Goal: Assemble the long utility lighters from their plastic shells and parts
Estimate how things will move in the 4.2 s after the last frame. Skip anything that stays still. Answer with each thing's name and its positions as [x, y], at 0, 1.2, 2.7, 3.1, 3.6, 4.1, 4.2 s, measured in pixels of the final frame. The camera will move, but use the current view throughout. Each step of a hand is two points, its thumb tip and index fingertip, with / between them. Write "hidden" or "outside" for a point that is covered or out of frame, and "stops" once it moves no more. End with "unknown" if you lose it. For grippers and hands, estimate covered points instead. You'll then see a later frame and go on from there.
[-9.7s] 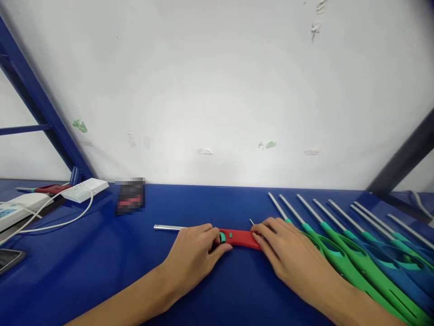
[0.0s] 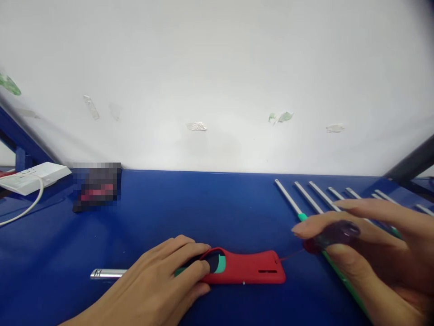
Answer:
screwdriver with translucent purple handle: [319, 242] [311, 236] [309, 233] [310, 226] [318, 247] [325, 248] [318, 244]
right hand: [311, 264]/[323, 228] [308, 237]/[310, 216] [303, 250]/[315, 203] [280, 238]/[280, 235] [284, 249]/[340, 213] [305, 280]/[342, 247] [305, 286]/[346, 248]

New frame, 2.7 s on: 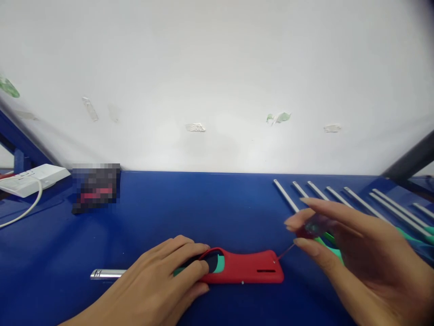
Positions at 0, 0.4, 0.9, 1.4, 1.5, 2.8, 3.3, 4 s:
screwdriver with translucent purple handle: [307, 232] [307, 226] [315, 246] [322, 247] [315, 243] [323, 242] [313, 238] [314, 238]
right hand: [301, 249]/[312, 203] [277, 238]/[277, 234] [282, 248]/[336, 212] [302, 279]/[338, 246] [303, 285]/[342, 246] [319, 238]/[336, 229] [312, 239]/[322, 218] [303, 232]/[327, 221]

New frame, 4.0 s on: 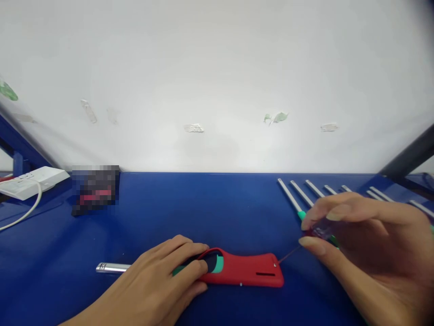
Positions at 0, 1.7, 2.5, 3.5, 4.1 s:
screwdriver with translucent purple handle: [311, 236] [315, 237] [300, 240] [305, 237] [304, 236]
right hand: [300, 231]/[323, 219] [288, 249]/[279, 209] [279, 257]/[271, 258] [269, 251]/[282, 260] [273, 256]/[281, 258]

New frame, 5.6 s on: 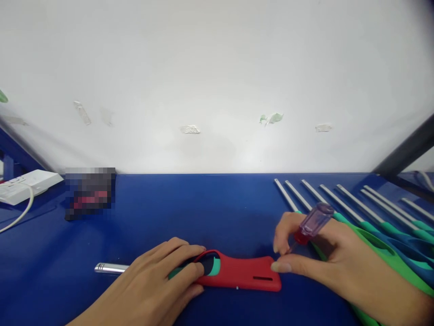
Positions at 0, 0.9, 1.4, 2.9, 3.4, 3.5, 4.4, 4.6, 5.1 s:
red utility lighter: [203, 269] [200, 268] [198, 264] [196, 259] [189, 249] [191, 248] [209, 255] [216, 266] [222, 250]
screwdriver with translucent purple handle: [304, 235] [335, 254] [339, 295] [307, 279] stops
small silver screw: hidden [267, 259] [264, 253] [271, 251] [270, 254] [270, 254] hidden hidden hidden
left hand: [203, 276]/[208, 273] [200, 274]/[208, 269] [197, 273]/[204, 269] [186, 256]/[201, 265] [184, 249]/[198, 252] [186, 250]/[198, 252] [194, 269]/[201, 242] [193, 281]/[200, 261] [190, 247]/[195, 255]
right hand: [263, 256]/[280, 258] [259, 253]/[269, 262] [256, 254]/[265, 259] [266, 234]/[275, 255] [263, 238]/[261, 250] [265, 232]/[261, 247] [273, 264]/[261, 231] [277, 281]/[262, 242] [265, 249]/[260, 243]

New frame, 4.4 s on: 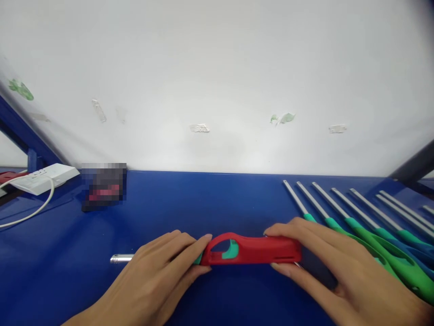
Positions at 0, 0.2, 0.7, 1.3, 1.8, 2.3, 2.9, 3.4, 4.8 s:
red utility lighter: [218, 252] [226, 262] [231, 248] [233, 259] [228, 260] [227, 259] [228, 257] [230, 260] [233, 296]
left hand: [205, 264]/[211, 239] [205, 275]/[209, 257] [200, 243]/[204, 251] [205, 263]/[209, 250] [203, 260]/[210, 259] [204, 262]/[208, 269] [206, 263]/[211, 270] [203, 263]/[213, 264] [208, 292]/[218, 273]
right hand: [283, 266]/[270, 232] [287, 282]/[271, 243] [275, 249]/[269, 244] [285, 276]/[277, 242] [287, 262]/[272, 228] [300, 257]/[272, 225] [303, 248]/[272, 235] [310, 249]/[277, 237] [269, 273]/[257, 279]

